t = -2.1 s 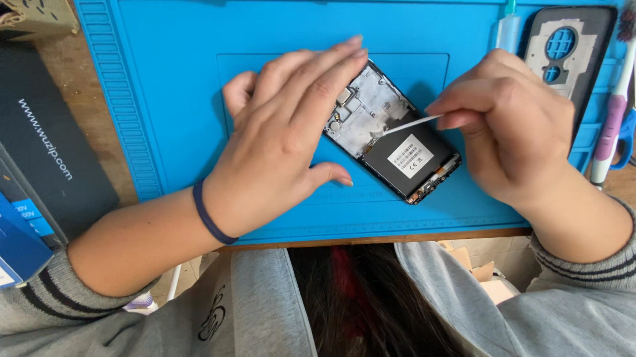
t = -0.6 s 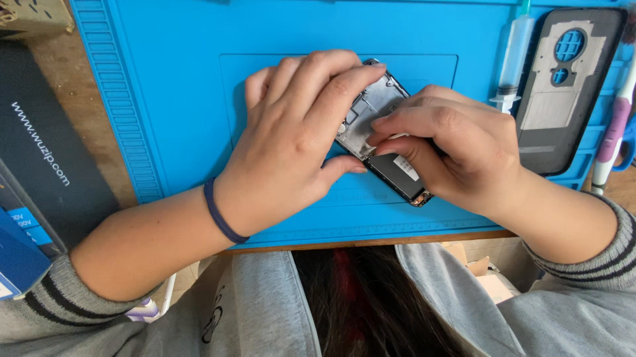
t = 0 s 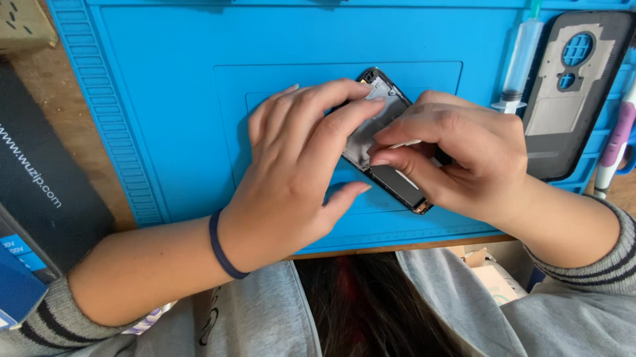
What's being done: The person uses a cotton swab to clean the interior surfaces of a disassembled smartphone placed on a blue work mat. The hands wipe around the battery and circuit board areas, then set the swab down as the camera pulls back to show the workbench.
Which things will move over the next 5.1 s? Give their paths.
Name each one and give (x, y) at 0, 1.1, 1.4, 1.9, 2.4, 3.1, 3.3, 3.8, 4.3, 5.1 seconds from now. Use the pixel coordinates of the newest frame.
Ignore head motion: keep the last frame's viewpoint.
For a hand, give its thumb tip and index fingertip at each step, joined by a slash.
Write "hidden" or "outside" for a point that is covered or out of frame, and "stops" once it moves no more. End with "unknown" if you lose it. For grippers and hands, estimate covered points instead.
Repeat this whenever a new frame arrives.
white cotton swab: (402, 145) hidden hidden hidden hidden (364, 169) (362, 166) (366, 167) hidden hidden
left hand: (368, 195)/(378, 115) (312, 182)/(370, 120) (313, 184)/(371, 121) (314, 186)/(371, 125) (339, 142)/(376, 97) (345, 142)/(376, 97) (341, 140)/(375, 95) (348, 145)/(378, 98) (350, 146)/(379, 99) (363, 148)/(378, 98)
right hand: (380, 159)/(386, 146) (393, 196)/(400, 196) (390, 195)/(400, 195) (391, 198)/(397, 198) (391, 196)/(397, 196) (377, 204)/(395, 206) (390, 200)/(391, 201) (384, 197)/(394, 196) (401, 144)/(372, 167) (418, 161)/(389, 164)

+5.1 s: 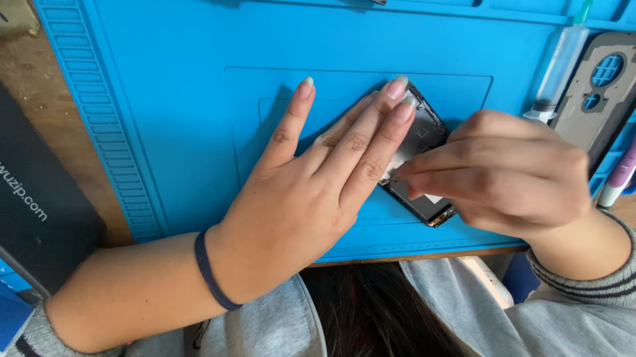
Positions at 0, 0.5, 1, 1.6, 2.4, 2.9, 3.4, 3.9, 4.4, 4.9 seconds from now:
white cotton swab: hidden (392, 185) hidden hidden (425, 162) (427, 158) (450, 141) (451, 144) (422, 157) (412, 163)
left hand: (384, 164)/(410, 115) (369, 153)/(411, 111) (378, 158)/(411, 111) (367, 156)/(410, 115) (372, 158)/(408, 115) (379, 160)/(407, 112) (384, 158)/(409, 111) (380, 161)/(412, 112) (380, 159)/(411, 111) (385, 162)/(412, 113)
right hand: (453, 192)/(415, 187) (409, 207)/(403, 199) (400, 201)/(391, 199) (400, 204)/(395, 200) (409, 172)/(414, 156) (404, 168)/(411, 125) (458, 133)/(448, 94) (460, 134)/(450, 93) (432, 153)/(428, 111) (422, 158)/(418, 120)

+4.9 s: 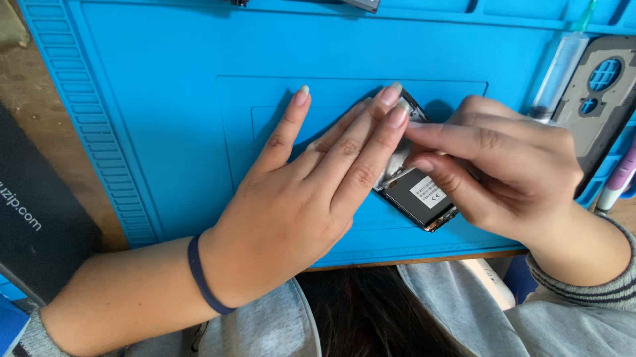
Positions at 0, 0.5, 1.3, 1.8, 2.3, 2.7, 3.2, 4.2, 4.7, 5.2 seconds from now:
white cotton swab: (405, 170) (438, 153) (445, 145) (450, 139) (468, 145) (468, 131) (464, 132) (464, 126) (453, 137) (460, 133)
left hand: (378, 169)/(404, 121) (379, 169)/(402, 122) (375, 165)/(401, 121) (373, 165)/(402, 120) (369, 163)/(402, 121) (372, 165)/(403, 120) (371, 165)/(402, 120) (369, 165)/(403, 120) (358, 162)/(404, 121) (348, 164)/(408, 123)
right hand: (416, 165)/(412, 127) (435, 151)/(441, 105) (424, 169)/(417, 135) (473, 130)/(470, 99) (488, 132)/(483, 108) (493, 113)/(490, 86) (496, 115)/(487, 107) (499, 107)/(484, 105) (515, 127)/(471, 136) (514, 104)/(476, 120)

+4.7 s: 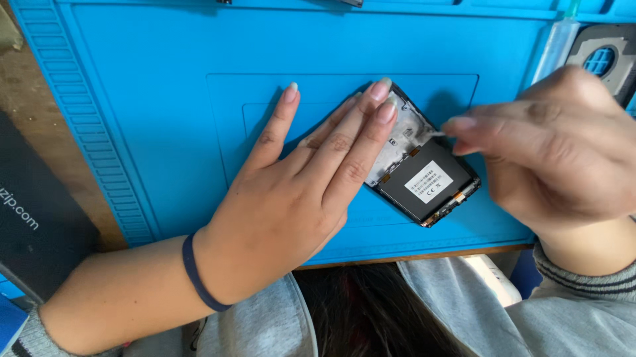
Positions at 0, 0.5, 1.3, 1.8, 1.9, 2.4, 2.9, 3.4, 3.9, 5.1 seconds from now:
white cotton swab: (441, 134) (448, 129) (446, 127) (463, 110) (454, 121) (482, 129) (448, 141) (447, 145) (439, 151) (471, 151)
left hand: (349, 160)/(392, 118) (339, 162)/(395, 120) (357, 186)/(398, 121) (354, 182)/(401, 120) (356, 182)/(401, 119) (359, 192)/(400, 118) (369, 200)/(399, 111) (368, 202)/(401, 117) (368, 205)/(399, 118) (372, 207)/(399, 122)
right hand: (502, 122)/(460, 132) (500, 99)/(463, 116) (490, 115)/(459, 130) (497, 88)/(484, 89) (487, 107)/(476, 117) (536, 127)/(510, 127) (480, 192)/(463, 173) (470, 195)/(450, 181) (474, 192)/(453, 176) (544, 168)/(497, 159)

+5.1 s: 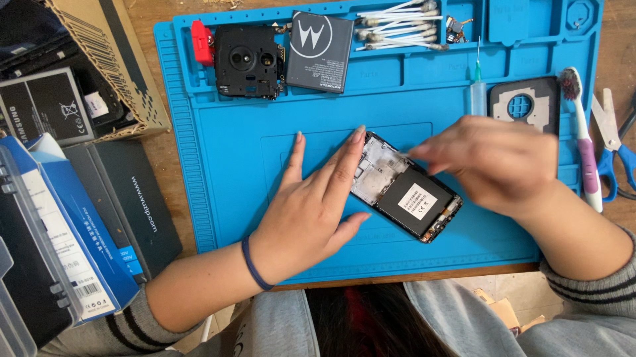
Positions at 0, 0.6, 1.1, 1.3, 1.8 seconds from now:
white cotton swab: (405, 155) (432, 170) (413, 202) (419, 206) hidden
disassembled smartphone frame: (399, 186) (369, 200) stops
left hand: (369, 219)/(362, 145) (318, 160)/(318, 121) (267, 98)/(229, 27) (282, 70)/outside (299, 88)/outside
right hand: (446, 157)/(425, 158) (431, 168)/(436, 180) (412, 203)/(413, 209) (417, 209)/(415, 211) (448, 200)/(423, 191)

